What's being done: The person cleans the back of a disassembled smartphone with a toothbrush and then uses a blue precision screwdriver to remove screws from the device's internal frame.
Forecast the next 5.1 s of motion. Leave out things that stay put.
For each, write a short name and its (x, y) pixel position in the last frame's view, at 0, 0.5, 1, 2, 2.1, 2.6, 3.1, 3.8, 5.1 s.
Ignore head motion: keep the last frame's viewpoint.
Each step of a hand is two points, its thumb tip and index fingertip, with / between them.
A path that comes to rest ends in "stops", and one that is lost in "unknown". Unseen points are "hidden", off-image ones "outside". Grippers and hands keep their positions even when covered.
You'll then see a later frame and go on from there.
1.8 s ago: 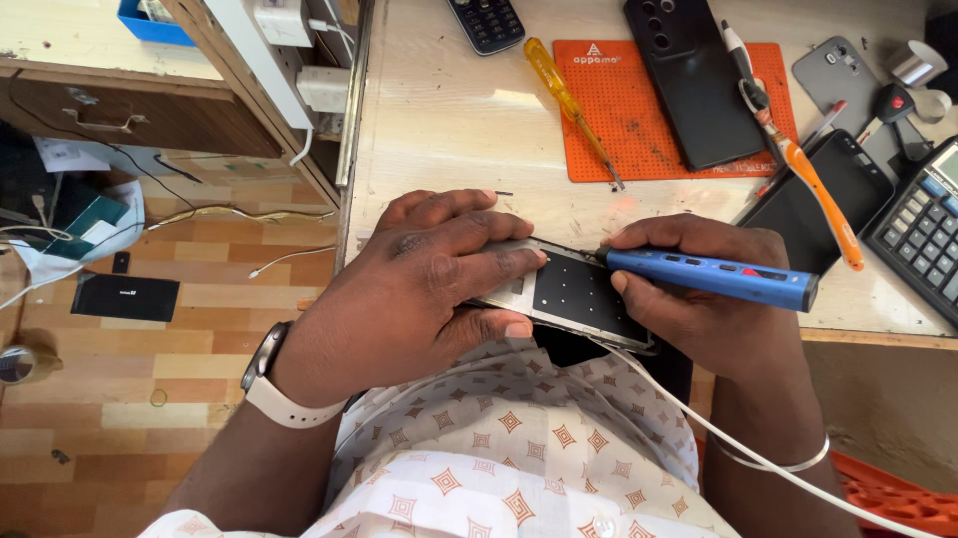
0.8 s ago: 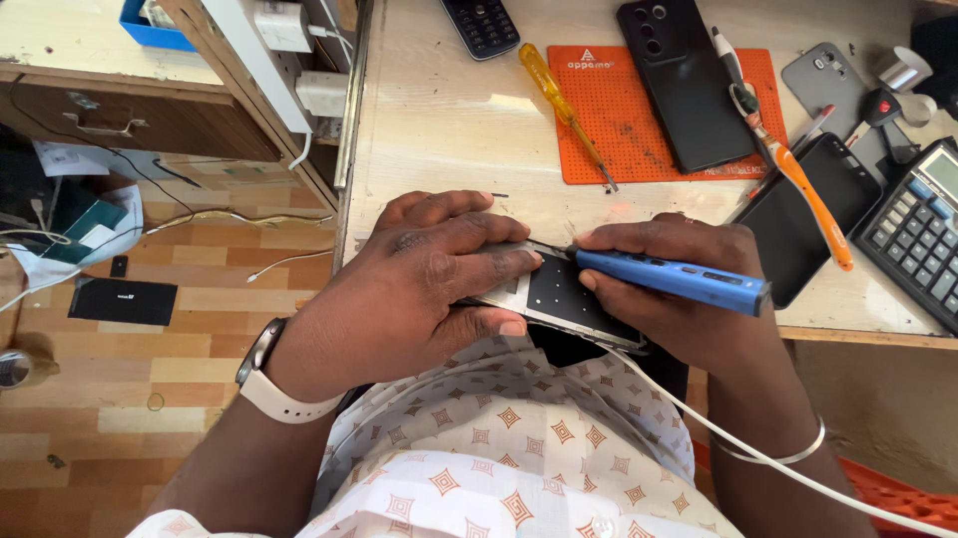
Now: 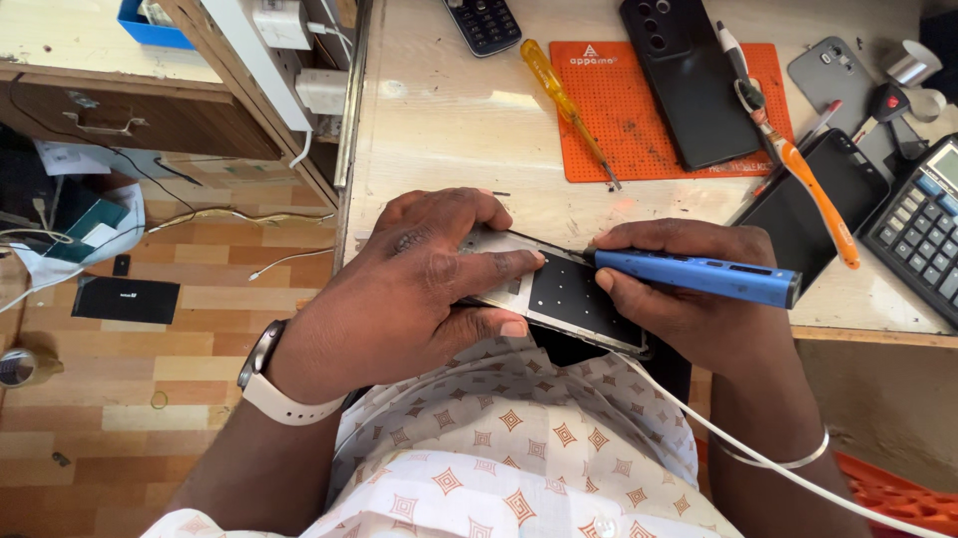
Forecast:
blue precision screwdriver: (689, 272) (643, 271) (669, 262) (668, 257) (665, 256) (635, 268) (657, 258) (652, 258) (641, 262)
right hand: (604, 274)/(607, 243) (568, 277)/(567, 237) (584, 269)/(585, 235) (584, 270)/(583, 237) (584, 272)/(583, 239) (560, 275)/(560, 237) (573, 270)/(577, 238) (573, 269)/(573, 235) (566, 273)/(562, 237)

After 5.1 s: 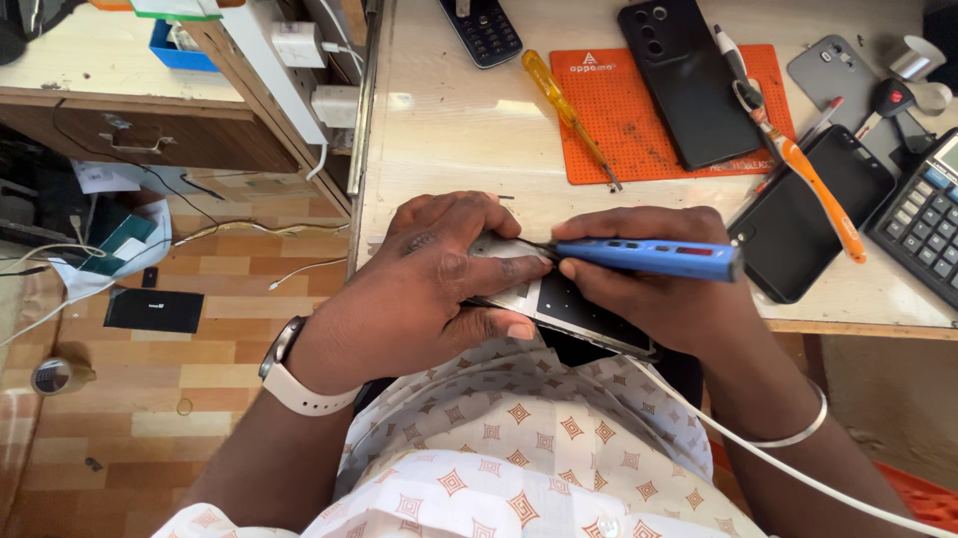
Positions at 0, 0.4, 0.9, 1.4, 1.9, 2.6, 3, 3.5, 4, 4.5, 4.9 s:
blue precision screwdriver: (642, 256) (660, 251) (712, 256) (720, 268) (720, 268) (673, 273) (687, 268) (682, 267) (693, 274) (651, 262) (613, 250)
left hand: (529, 346)/(539, 270) (533, 343)/(543, 269) (537, 350)/(540, 271) (541, 354)/(542, 268) (537, 362)/(541, 274) (535, 357)/(543, 276) (535, 354)/(544, 274) (537, 354)/(546, 275) (532, 356)/(540, 277) (507, 332)/(501, 269) (473, 289)/(497, 251)
right hand: (569, 269)/(564, 234) (582, 269)/(580, 236) (619, 266)/(625, 233) (614, 272)/(622, 241) (615, 278)/(619, 245) (587, 275)/(592, 241) (592, 275)/(598, 244) (591, 273)/(595, 243) (594, 277)/(597, 244) (564, 273)/(568, 237) (541, 264)/(542, 230)

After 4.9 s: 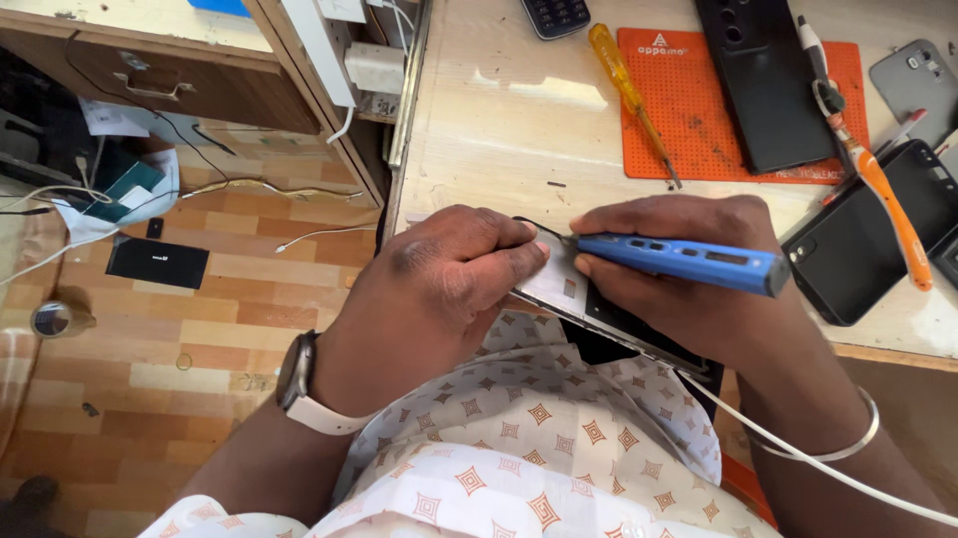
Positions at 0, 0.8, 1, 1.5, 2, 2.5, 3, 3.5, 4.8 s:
blue precision screwdriver: (672, 259) (703, 261) (701, 262) (706, 243) (695, 248) (659, 245) (692, 243) (691, 245) (677, 254)
right hand: (588, 265)/(593, 228) (604, 262)/(611, 227) (597, 262)/(608, 226) (600, 254)/(603, 219) (596, 259)/(602, 223) (572, 250)/(577, 211) (592, 257)/(591, 224) (591, 257)/(591, 223) (586, 262)/(581, 232)

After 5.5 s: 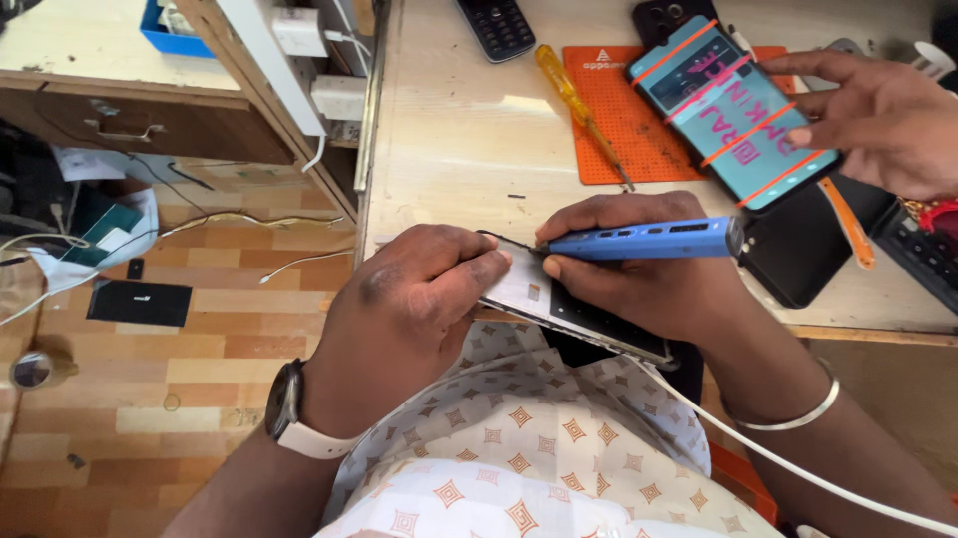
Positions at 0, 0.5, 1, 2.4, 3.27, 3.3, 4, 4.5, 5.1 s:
blue precision screwdriver: (636, 242) (673, 254) (650, 267) (656, 274) (634, 275) (640, 276) (705, 288) (709, 299) (723, 303)
right hand: (552, 266)/(549, 238) (578, 262)/(573, 227) (562, 274)/(556, 242) (571, 283)/(561, 252) (545, 281)/(534, 245) (550, 282)/(539, 246) (607, 292)/(599, 257) (616, 305)/(606, 263) (629, 308)/(615, 267)

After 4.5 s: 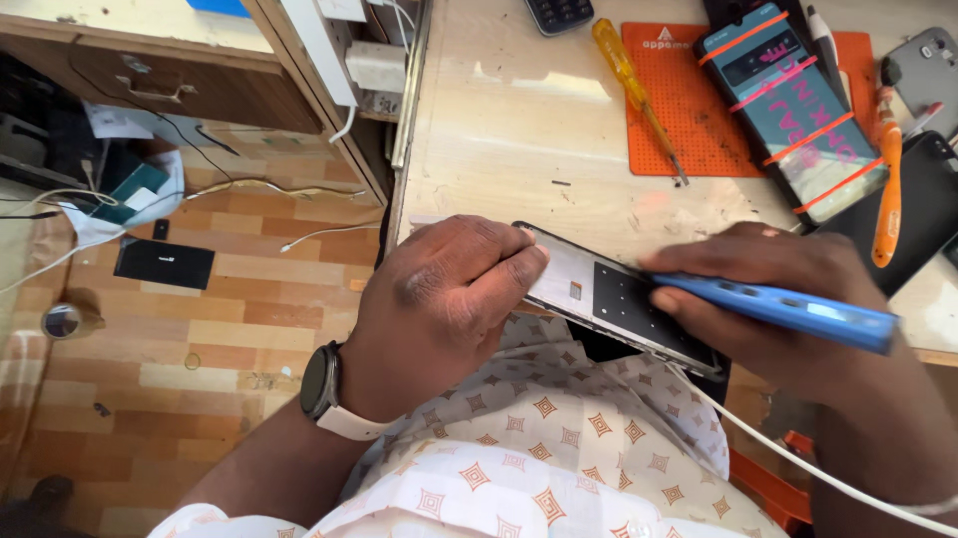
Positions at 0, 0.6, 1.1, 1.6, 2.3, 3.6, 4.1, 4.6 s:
blue precision screwdriver: (768, 305) (783, 310) (730, 287) (671, 265) (742, 276) (791, 328) (802, 314) (851, 320)
left hand: (509, 288)/(539, 259) (514, 280)/(538, 256) (514, 282)/(542, 255) (512, 282)/(539, 257) (517, 287)/(543, 256) (516, 345)/(570, 280) (512, 325)/(575, 276) (509, 323)/(574, 276)
right hand: (664, 304)/(656, 259) (676, 308)/(665, 265) (637, 292)/(629, 251) (588, 277)/(579, 236) (635, 281)/(631, 246) (684, 320)/(686, 277) (679, 305)/(687, 262) (718, 317)/(725, 271)

